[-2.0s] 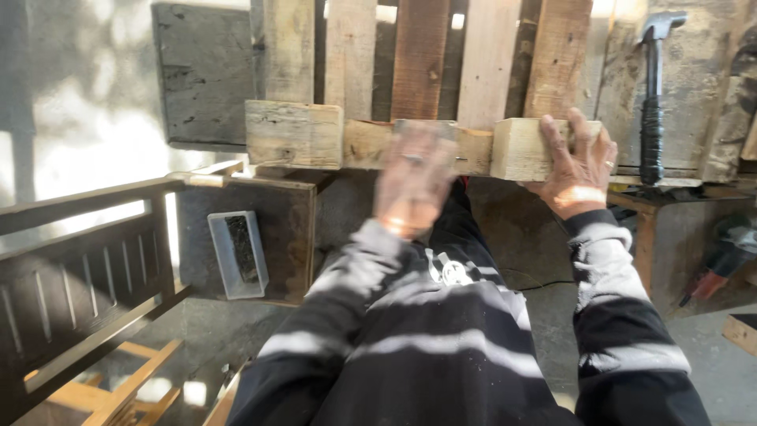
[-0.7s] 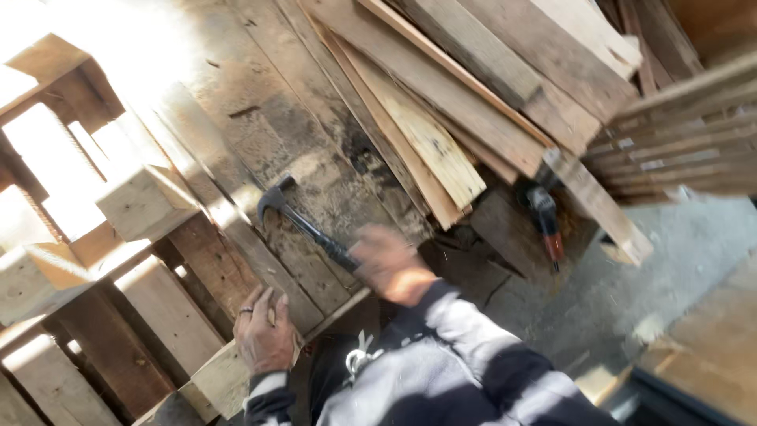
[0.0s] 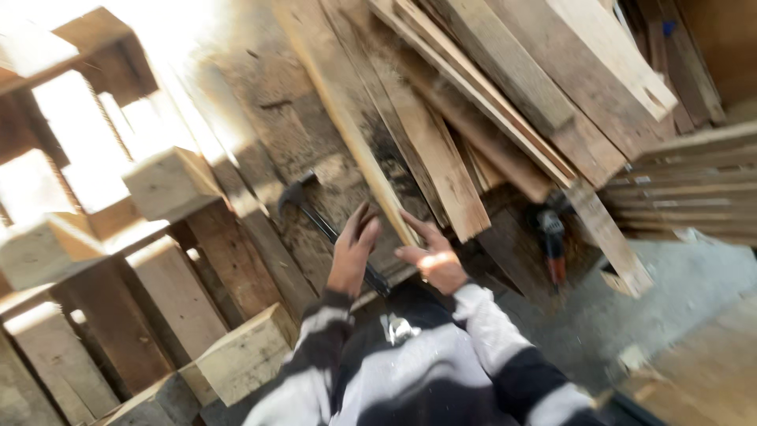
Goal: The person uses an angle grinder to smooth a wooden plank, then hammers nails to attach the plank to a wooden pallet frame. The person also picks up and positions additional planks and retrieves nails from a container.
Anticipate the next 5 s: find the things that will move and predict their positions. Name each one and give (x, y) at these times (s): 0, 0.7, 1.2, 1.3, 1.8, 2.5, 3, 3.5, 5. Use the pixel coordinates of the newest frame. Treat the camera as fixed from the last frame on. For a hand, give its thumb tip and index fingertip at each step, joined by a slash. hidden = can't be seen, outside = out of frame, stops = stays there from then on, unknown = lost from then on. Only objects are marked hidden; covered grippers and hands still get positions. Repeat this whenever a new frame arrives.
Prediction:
pale yellow plank: (349, 130) (420, 113) (401, 147) (395, 154) (418, 112) (415, 109) stops
orange-tan plank with nail holes: (485, 89) (467, 74) (465, 94) (463, 94) (448, 74) (389, 73) (319, 122) (115, 240) outside
long brown plank with a knot: hidden (476, 61) (476, 61) (476, 61) (490, 33) (397, 63) (263, 150) outside outside
long reddish-brown plank: hidden hidden hidden hidden (478, 56) (404, 87) (341, 114) (55, 274) outside
left hand: (373, 225)/(366, 208) (469, 201)/(459, 192) (435, 215)/(428, 206) (433, 210)/(424, 200) (451, 180)/(437, 174) (422, 200)/(404, 183) (318, 252)/(304, 237) (117, 277)/(147, 246) outside/(36, 288)
right hand: (406, 255)/(406, 217) (504, 155)/(530, 124) (467, 173)/(505, 121) (458, 183)/(499, 123) (503, 145)/(524, 93) (404, 151)/(434, 99) (333, 177)/(357, 120) (205, 326)/(178, 278) (4, 356)/(7, 334)

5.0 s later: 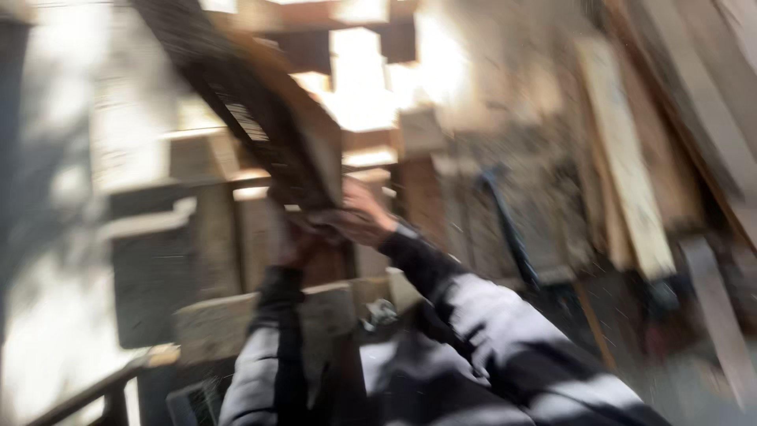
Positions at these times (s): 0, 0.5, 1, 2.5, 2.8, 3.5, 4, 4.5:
pale yellow plank: (625, 154) (625, 154) (625, 154) (620, 140) (623, 125) (471, 59) (385, 110) (314, 103)
orange-tan plank with nail holes: (302, 124) (591, 225) (564, 299) hidden hidden hidden hidden hidden
long brown plank with a knot: (231, 95) (292, 172) (361, 199) (474, 193) (424, 154) (298, 128) (336, 126) (279, 152)
long reddish-brown plank: (248, 89) (302, 164) (366, 224) (461, 195) (415, 157) (313, 123) (358, 106) (285, 141)
left hand: (282, 188)/(321, 178) (338, 199)/(272, 150) (367, 195)/(357, 164) (492, 232)/(473, 211) (467, 208)/(434, 171) (384, 178)/(308, 143) (402, 217)/(335, 139) (304, 178)/(312, 148)
right hand: (315, 213)/(310, 200) (624, 199)/(583, 187) (577, 319)/(576, 309) (610, 232)/(646, 209) (617, 229)/(633, 197) (379, 156)/(375, 123) (354, 210)/(331, 172) (374, 201)/(366, 140)

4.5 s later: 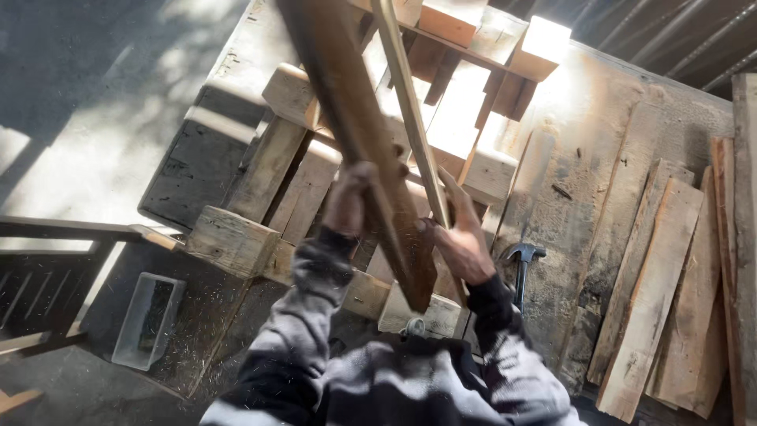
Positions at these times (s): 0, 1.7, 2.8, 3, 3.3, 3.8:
pale yellow plank: (412, 118) (383, 191) stops
long brown plank with a knot: (361, 142) (184, 99) (232, 238) (250, 270) (252, 291) (274, 308)
long reddish-brown plank: (373, 136) (380, 72) hidden hidden hidden hidden
left hand: (371, 175)/(389, 154) (285, 178)/(299, 174) (314, 273)/(323, 266) (331, 308)/(329, 314) (290, 307)/(286, 275) (294, 291)/(310, 238)
right hand: (416, 228)/(438, 174) (412, 144)/(433, 112) (343, 316)/(356, 277) (348, 331)/(350, 293) (360, 321)/(360, 292) (416, 391)/(428, 381)

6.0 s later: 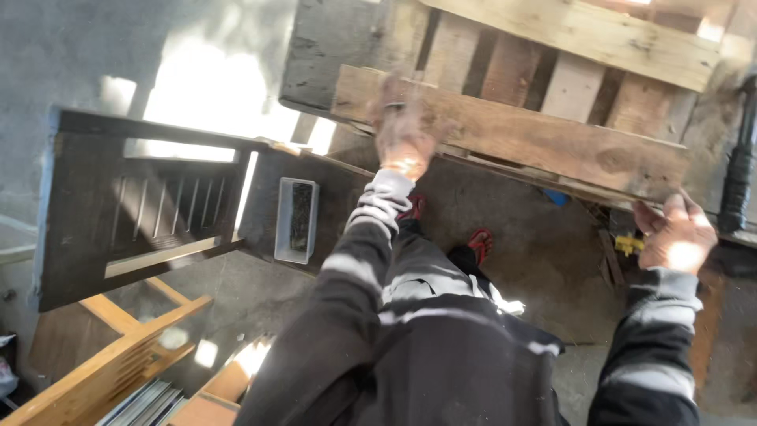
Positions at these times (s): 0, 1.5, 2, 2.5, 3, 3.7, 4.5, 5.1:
long brown plank with a knot: (509, 136) (486, 139) stops
left hand: (446, 128)/(409, 75) (91, 162)/(2, 91) unknown
right hand: (664, 194)/(668, 184) (541, 275)/(526, 277) (555, 269)/(555, 265) (503, 260)/(500, 260) (505, 284)/(499, 282) (548, 340)/(563, 314) (591, 293)/(585, 277) (564, 260)/(572, 252)

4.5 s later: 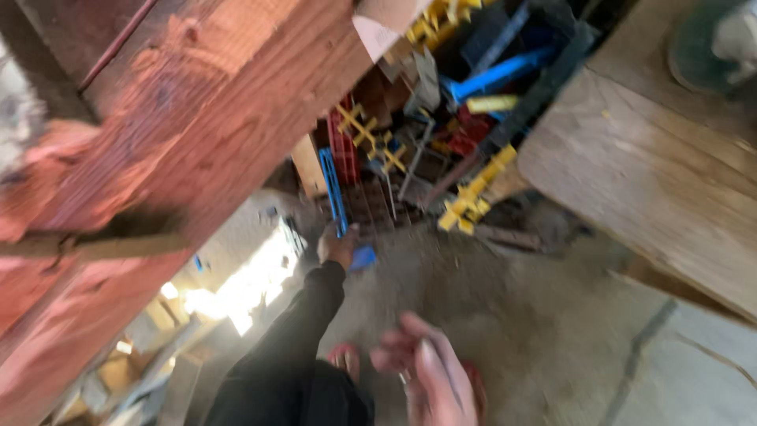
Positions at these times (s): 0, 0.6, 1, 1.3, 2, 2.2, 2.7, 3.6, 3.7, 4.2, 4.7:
orange-tan plank with nail holes: (307, 166) (297, 158) (376, 294) outside outside outside outside outside outside outside outside
left hand: (365, 215)/(346, 209) (320, 154)/(297, 157) outside/(353, 409) unknown
right hand: (427, 353)/(409, 326) (348, 353)/(354, 320) (473, 296)/(458, 289) outside/(449, 370) unknown

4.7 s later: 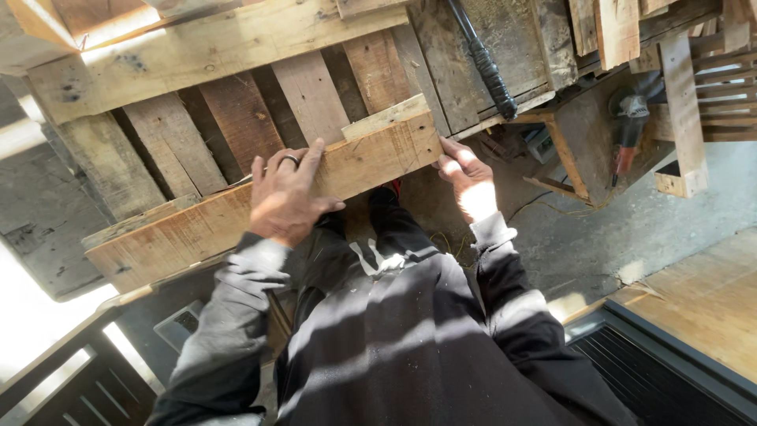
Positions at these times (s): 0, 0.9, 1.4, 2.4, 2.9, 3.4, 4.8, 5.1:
orange-tan plank with nail holes: (254, 207) (262, 201) (268, 201) (258, 123) stops
handful of nails: hidden hidden hidden hidden hidden (174, 353) (166, 380) (168, 376)
left hand: (342, 208)/(317, 142) (386, 193)/(368, 124) (390, 186)/(388, 132) (331, 220)/(317, 192) (188, 338)/(168, 332) (162, 348)/(158, 350) (145, 408)/(153, 382) (145, 396)/(145, 380)
right hand: (445, 159)/(441, 139) (439, 151)/(431, 138) (439, 157)/(432, 145) (327, 223)/(326, 221) (169, 360)/(168, 356) (153, 349)/(140, 357) (159, 343)/(149, 348) (151, 360)/(147, 361)

